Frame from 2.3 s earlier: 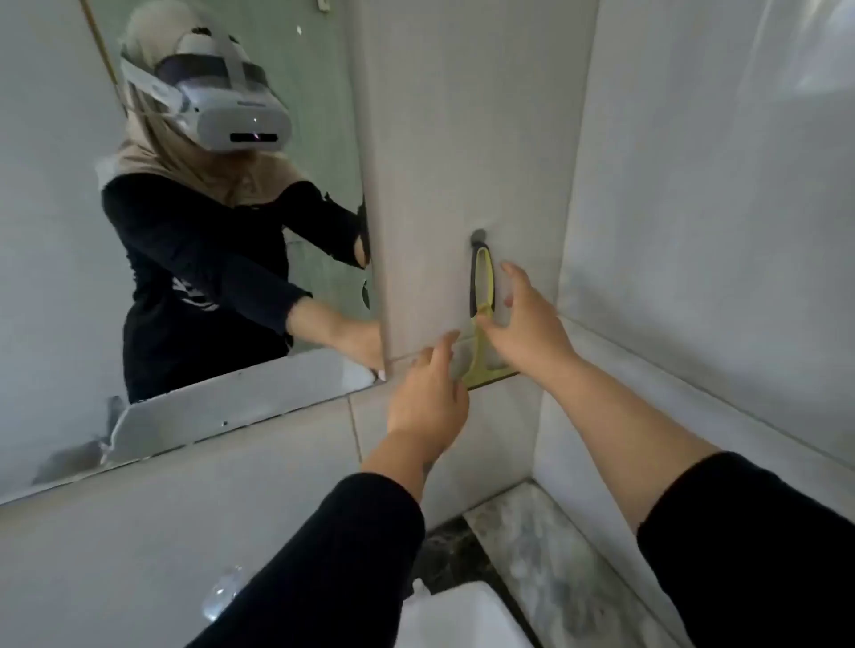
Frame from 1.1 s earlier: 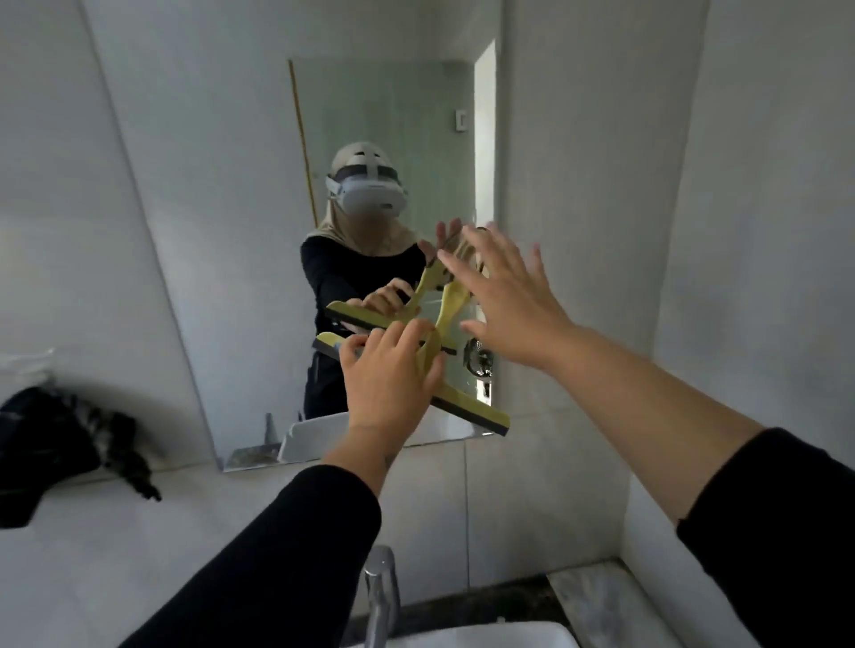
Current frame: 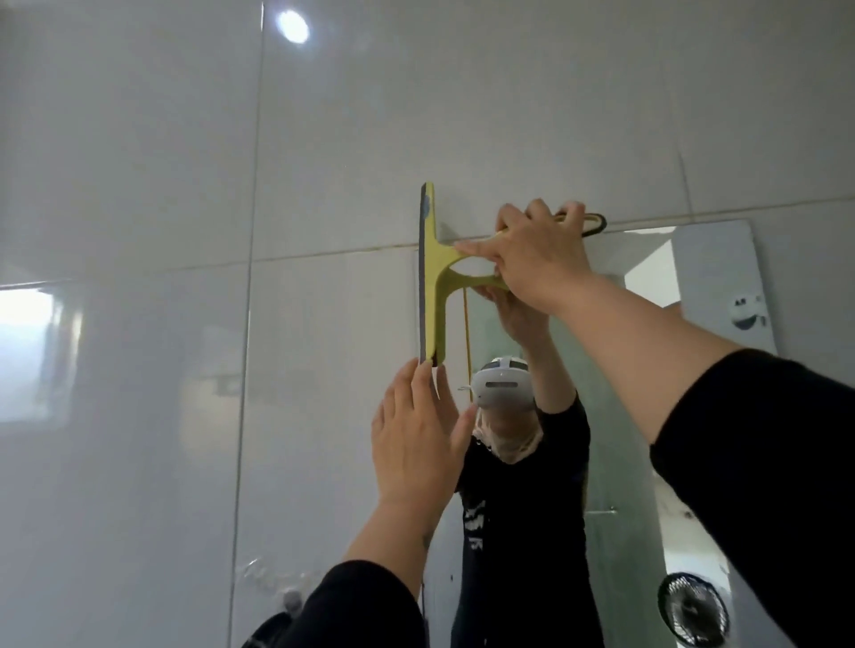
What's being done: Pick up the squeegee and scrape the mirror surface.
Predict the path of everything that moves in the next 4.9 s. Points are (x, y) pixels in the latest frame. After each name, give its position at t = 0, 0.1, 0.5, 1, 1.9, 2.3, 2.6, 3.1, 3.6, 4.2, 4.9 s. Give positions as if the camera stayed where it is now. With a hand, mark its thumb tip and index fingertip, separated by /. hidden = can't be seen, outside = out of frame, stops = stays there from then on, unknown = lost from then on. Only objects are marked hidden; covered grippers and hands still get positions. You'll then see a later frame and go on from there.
yellow squeegee: (481, 249) (475, 233) (500, 238) (612, 249) (765, 281) (695, 333) (629, 348) (501, 360) (564, 367) (729, 379) (564, 444)
left hand: (472, 402)/(429, 361) (482, 400)/(432, 357) (504, 423)/(437, 363) (546, 421)/(486, 351) (550, 434)/(490, 358) (550, 433)/(491, 358) (521, 454)/(456, 385) (507, 460)/(426, 400) (511, 464)/(432, 387) (504, 470)/(441, 390) (499, 510)/(415, 438)
right hand: (493, 245)/(453, 232) (485, 229)/(445, 214) (509, 234)/(466, 220) (642, 241)/(583, 225) (777, 277)/(753, 247) (695, 327)/(710, 290) (623, 339)/(650, 309) (497, 365)/(505, 319) (577, 373)/(539, 332) (740, 390)/(706, 345) (554, 448)/(567, 402)

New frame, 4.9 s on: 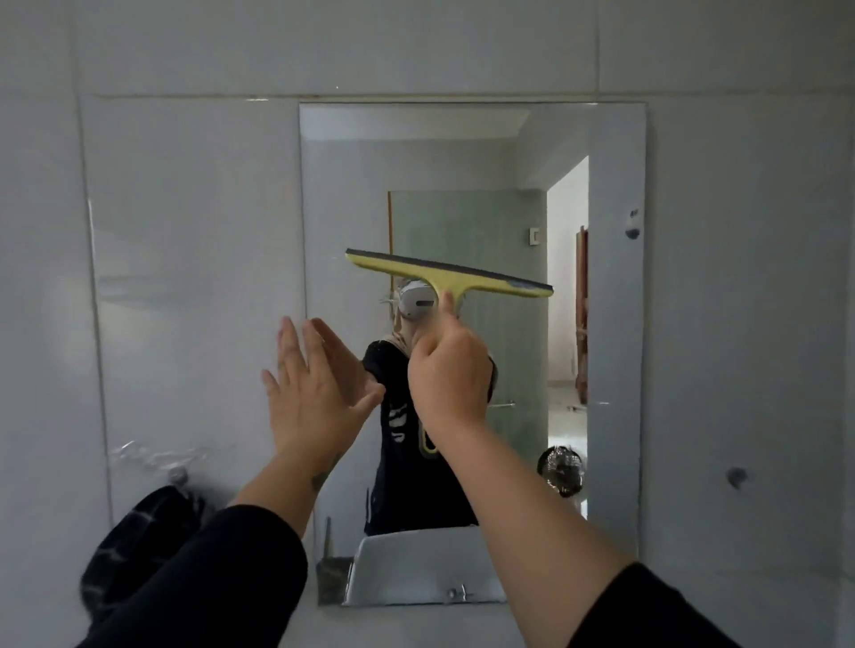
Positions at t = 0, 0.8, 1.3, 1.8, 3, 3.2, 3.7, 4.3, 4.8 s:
yellow squeegee: (446, 318) (523, 350) (599, 381) (509, 431) (577, 454) (590, 478) (525, 538) (447, 582) (568, 584)
left hand: (384, 383)/(298, 316) (405, 419)/(351, 337) (430, 437)/(375, 349) (399, 436)/(351, 353) (425, 491)/(382, 406) (426, 494)/(385, 410) (405, 483)/(370, 416) (368, 556)/(331, 491) (446, 581)/(414, 510)
right hand: (436, 321)/(454, 279) (542, 369)/(499, 323) (605, 395)/(585, 352) (503, 445)/(508, 395) (596, 479)/(555, 422) (599, 500)/(573, 447) (522, 554)/(522, 500) (470, 618)/(431, 544) (590, 616)/(547, 549)

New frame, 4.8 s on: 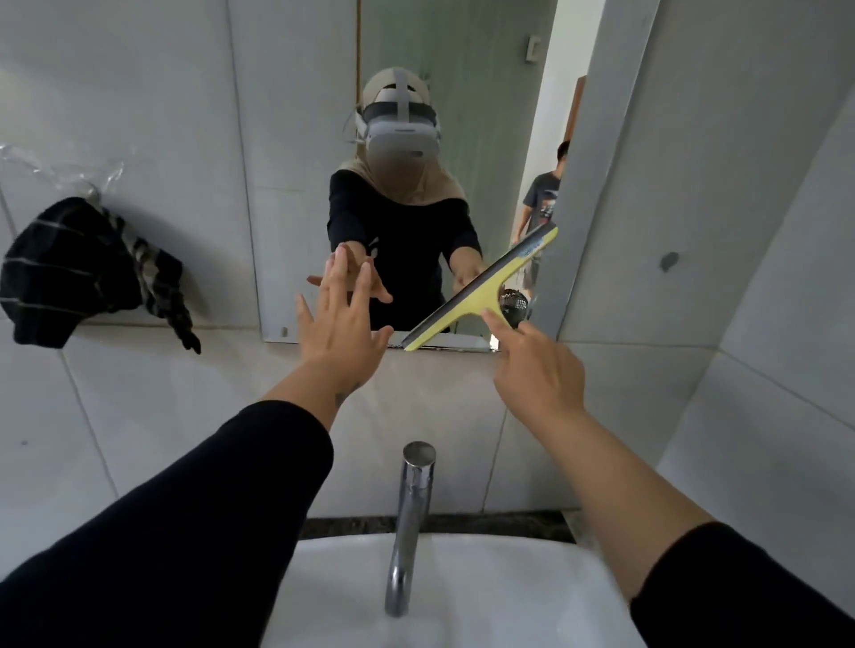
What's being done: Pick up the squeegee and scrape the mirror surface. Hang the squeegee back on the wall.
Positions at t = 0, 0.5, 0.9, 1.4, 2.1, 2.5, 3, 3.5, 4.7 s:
yellow squeegee: (501, 325) (526, 372) (462, 392) (423, 416) (583, 331) (638, 316) (682, 324) (666, 328) (669, 323)
left hand: (389, 320)/(364, 257) (392, 330)/(375, 264) (358, 332)/(341, 272) (344, 359)/(326, 301) (532, 361)/(557, 324) (597, 363)/(615, 305) (604, 383)/(658, 318) (626, 400)/(648, 333) (308, 310)/(320, 293)
right hand: (515, 347)/(488, 297) (523, 386)/(518, 345) (462, 398)/(467, 360) (435, 425)/(429, 382) (553, 371)/(562, 300) (665, 261)/(705, 263) (662, 273)/(689, 252) (649, 288)/(667, 269) (361, 278)/(363, 261)

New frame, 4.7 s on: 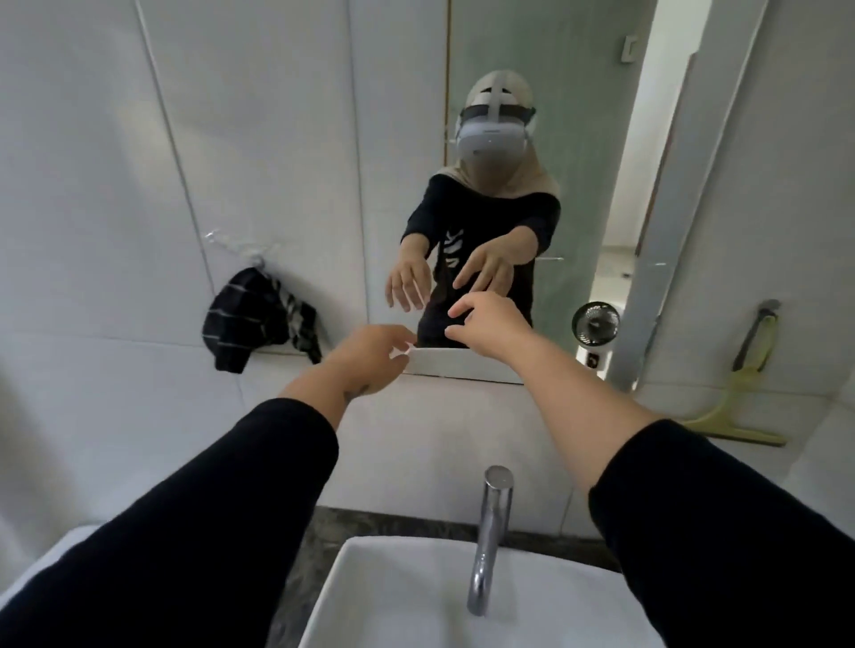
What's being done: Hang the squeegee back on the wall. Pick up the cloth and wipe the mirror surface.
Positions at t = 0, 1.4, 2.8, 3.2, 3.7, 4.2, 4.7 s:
black striped cloth: (256, 318) (307, 219) outside outside outside outside outside
left hand: (404, 354)/(413, 338) (296, 181)/(303, 130) (375, 70)/(345, 10) (373, 62)/(342, 8) (413, 77)/(348, 12) (418, 80)/(352, 16) (394, 88)/(344, 14)
right hand: (447, 330)/(449, 312) (320, 158)/(335, 107) outside outside outside outside outside

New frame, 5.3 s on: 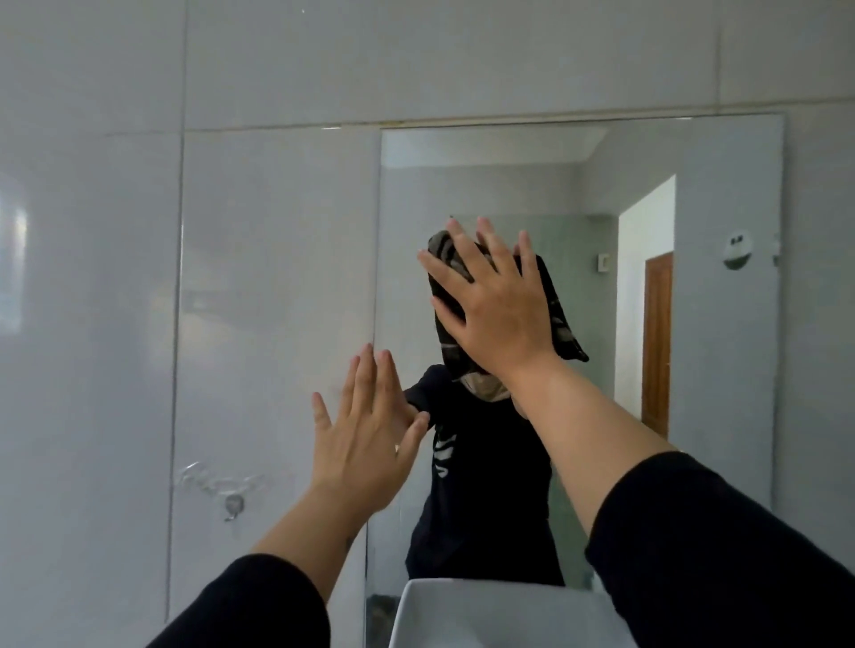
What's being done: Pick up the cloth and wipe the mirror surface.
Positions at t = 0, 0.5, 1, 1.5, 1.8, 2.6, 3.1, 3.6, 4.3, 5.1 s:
black striped cloth: (497, 305) (669, 320) (623, 357) (428, 375) (472, 413) (722, 472) (557, 478) (420, 533) (670, 591) outside
left hand: (422, 415)/(378, 348) (444, 422)/(377, 347) (434, 413)/(383, 347) (393, 467)/(358, 406) (408, 497)/(360, 434) (447, 527)/(365, 438) (442, 524)/(365, 438) (412, 623)/(345, 543) (446, 636)/(361, 551) (390, 642)/(363, 576)
right hand: (440, 290)/(430, 247) (630, 291)/(641, 245) (590, 321)/(604, 279) (380, 357)/(367, 322) (420, 396)/(409, 366) (704, 431)/(720, 393) (512, 446)/(512, 406) (376, 521)/(360, 487) (630, 557)/(632, 514) outside/(489, 628)

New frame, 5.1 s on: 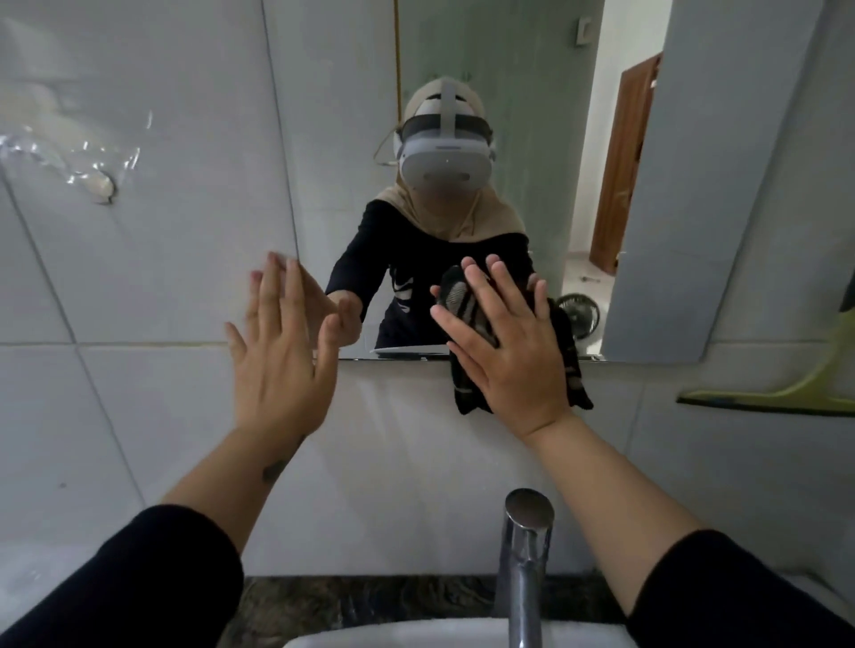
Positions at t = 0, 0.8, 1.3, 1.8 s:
black striped cloth: (508, 341) (119, 282) (90, 241) (108, 275)
left hand: (330, 314)/(288, 256) (52, 223)/(40, 177) (43, 202)/(61, 160) (52, 234)/(63, 193)
right hand: (453, 325)/(440, 292) (88, 226)/(53, 169) (140, 195)/(104, 147) (133, 250)/(123, 193)

